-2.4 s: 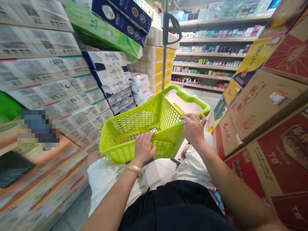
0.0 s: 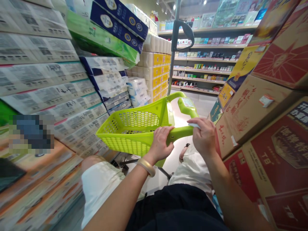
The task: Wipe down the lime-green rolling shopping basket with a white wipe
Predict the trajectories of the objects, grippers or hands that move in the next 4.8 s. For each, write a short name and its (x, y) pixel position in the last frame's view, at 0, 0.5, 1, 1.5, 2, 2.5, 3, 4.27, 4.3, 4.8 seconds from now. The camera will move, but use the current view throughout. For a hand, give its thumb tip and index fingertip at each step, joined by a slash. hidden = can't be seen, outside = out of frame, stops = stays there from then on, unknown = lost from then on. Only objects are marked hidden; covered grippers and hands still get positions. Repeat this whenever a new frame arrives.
lime-green rolling shopping basket: (149, 127) (148, 127) (147, 127) (150, 124) (154, 121) stops
white wipe: (194, 126) (187, 127) (184, 129) (185, 130) (181, 131) (178, 127) (172, 128) (170, 124) (169, 125) (169, 119)
left hand: (171, 143)/(175, 129) (170, 142)/(173, 130) (168, 141)/(172, 131) (165, 137)/(167, 133) (152, 128)/(156, 132) (168, 133)/(166, 126) (164, 133)/(164, 136) (158, 133)/(159, 138) (158, 133)/(159, 138) (149, 133)/(152, 135)
right hand: (196, 128)/(186, 125) (189, 128)/(180, 126) (188, 130)/(179, 128) (190, 130)/(180, 129) (185, 135)/(175, 131) (180, 131)/(171, 128) (176, 131)/(167, 128) (176, 126)/(166, 123) (176, 126)/(165, 123) (173, 123)/(164, 118)

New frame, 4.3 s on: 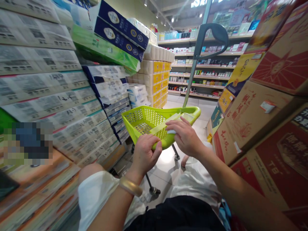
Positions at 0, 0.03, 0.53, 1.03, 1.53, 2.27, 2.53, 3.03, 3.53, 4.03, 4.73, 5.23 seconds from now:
lime-green rolling shopping basket: (156, 126) (156, 127) (157, 127) (152, 127) (149, 126) (150, 126) (148, 125) (149, 128) (148, 128) (147, 127) stops
white wipe: (171, 132) (171, 132) (171, 127) (165, 127) (153, 133) (167, 122) (148, 130) (167, 124) (167, 125) (152, 133) (160, 132) (149, 134)
left hand: (160, 141)/(160, 147) (159, 141)/(160, 147) (150, 142)/(153, 143) (155, 144)/(151, 136) (153, 143)/(150, 137) (151, 144)/(148, 136) (151, 143)/(148, 137) (148, 144)/(146, 137) (148, 144)/(147, 137) (146, 145)/(145, 139) stops
right hand: (178, 134)/(167, 131) (178, 133)/(167, 131) (175, 130)/(166, 126) (168, 130)/(162, 126) (157, 132)/(151, 131) (166, 121)/(162, 120) (152, 128)/(147, 127) (166, 123)/(161, 122) (166, 124)/(161, 123) (153, 132)/(148, 130) (163, 136)/(158, 129) (154, 134)/(148, 131)

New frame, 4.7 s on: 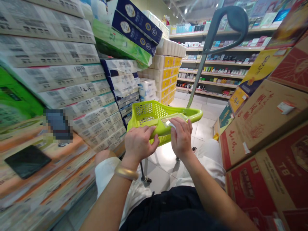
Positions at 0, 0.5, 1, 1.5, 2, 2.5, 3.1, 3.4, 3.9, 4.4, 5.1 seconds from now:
lime-green rolling shopping basket: (158, 120) (158, 118) (155, 114) (155, 115) (158, 119) (157, 120) (157, 120) (156, 116) (157, 119) stops
white wipe: (170, 124) (161, 125) (159, 123) (158, 121) (174, 115) (175, 115) (176, 116) (158, 124) (165, 120) (166, 117) (168, 118)
right hand: (174, 128)/(169, 121) (165, 125)/(159, 122) (157, 118)/(153, 120) (158, 120)/(154, 121) (174, 115)/(170, 115) (175, 114)/(170, 114) (176, 116)/(171, 115) (161, 122)/(156, 121) (166, 120)/(161, 118) (166, 116)/(162, 116) (171, 117)/(166, 116)

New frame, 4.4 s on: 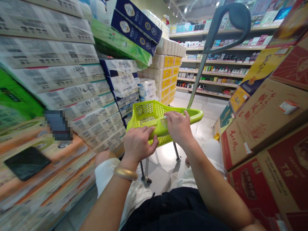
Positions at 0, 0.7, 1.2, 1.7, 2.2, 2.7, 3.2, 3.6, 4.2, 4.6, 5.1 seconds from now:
white wipe: (167, 117) (169, 118) (180, 116) (184, 119) (182, 121) (172, 120) (177, 121) (178, 122) (175, 123) (167, 123) (180, 122)
left hand: (156, 135)/(154, 130) (152, 135)/(151, 130) (148, 133)/(148, 128) (134, 128)/(137, 125) (156, 118)/(158, 113) (166, 120)/(164, 119) (163, 120)/(162, 117) stops
right hand: (167, 117)/(163, 117) (172, 117)/(166, 117) (182, 116)/(176, 116) (185, 118)/(182, 117) (181, 123)/(178, 120) (174, 123)/(170, 118) (179, 123)/(174, 120) (180, 125)/(174, 121) (177, 126)/(172, 122) (171, 127)/(165, 123) (181, 125)/(175, 121)

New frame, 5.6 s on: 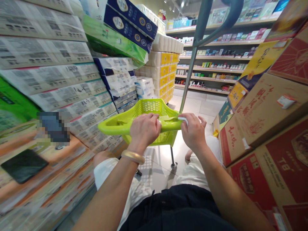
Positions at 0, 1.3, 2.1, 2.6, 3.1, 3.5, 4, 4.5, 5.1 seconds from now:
white wipe: (183, 119) (183, 119) (171, 123) (182, 121) (185, 121) (171, 124) (173, 126) (181, 124) (180, 126)
left hand: (158, 120)/(158, 116) (158, 120)/(158, 117) (158, 121)/(158, 116) (159, 121)/(159, 117) (159, 121)/(160, 117) (160, 121)/(160, 117) (159, 122)/(160, 118) (153, 122)/(156, 119) (140, 120)/(149, 114)
right hand: (183, 122)/(177, 118) (184, 122)/(177, 118) (175, 125)/(168, 121) (183, 124)/(176, 119) (185, 124)/(178, 118) (173, 127)/(168, 120) (175, 128)/(169, 124) (181, 124)/(175, 123) (182, 128)/(176, 126)

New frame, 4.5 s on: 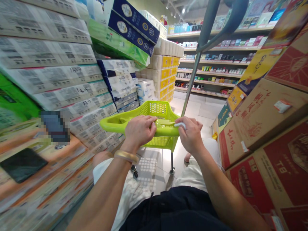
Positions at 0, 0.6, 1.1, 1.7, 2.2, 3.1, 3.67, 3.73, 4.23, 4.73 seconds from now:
lime-green rolling shopping basket: (154, 119) (153, 123) (149, 120) (144, 120) (145, 121) (142, 118) (137, 116) (136, 116) (135, 116) (132, 119)
white wipe: (180, 125) (179, 128) (179, 116) (179, 99) (179, 101) (166, 121) (162, 94) (163, 96) (160, 85) (156, 92)
left hand: (154, 124)/(157, 120) (141, 121)/(149, 116) (169, 131)/(169, 130) (167, 135)/(165, 139) (165, 136)/(164, 136) (163, 128)/(161, 106) (159, 125)/(155, 98) (158, 123)/(155, 96) (160, 118)/(153, 94) (150, 116)/(140, 97)

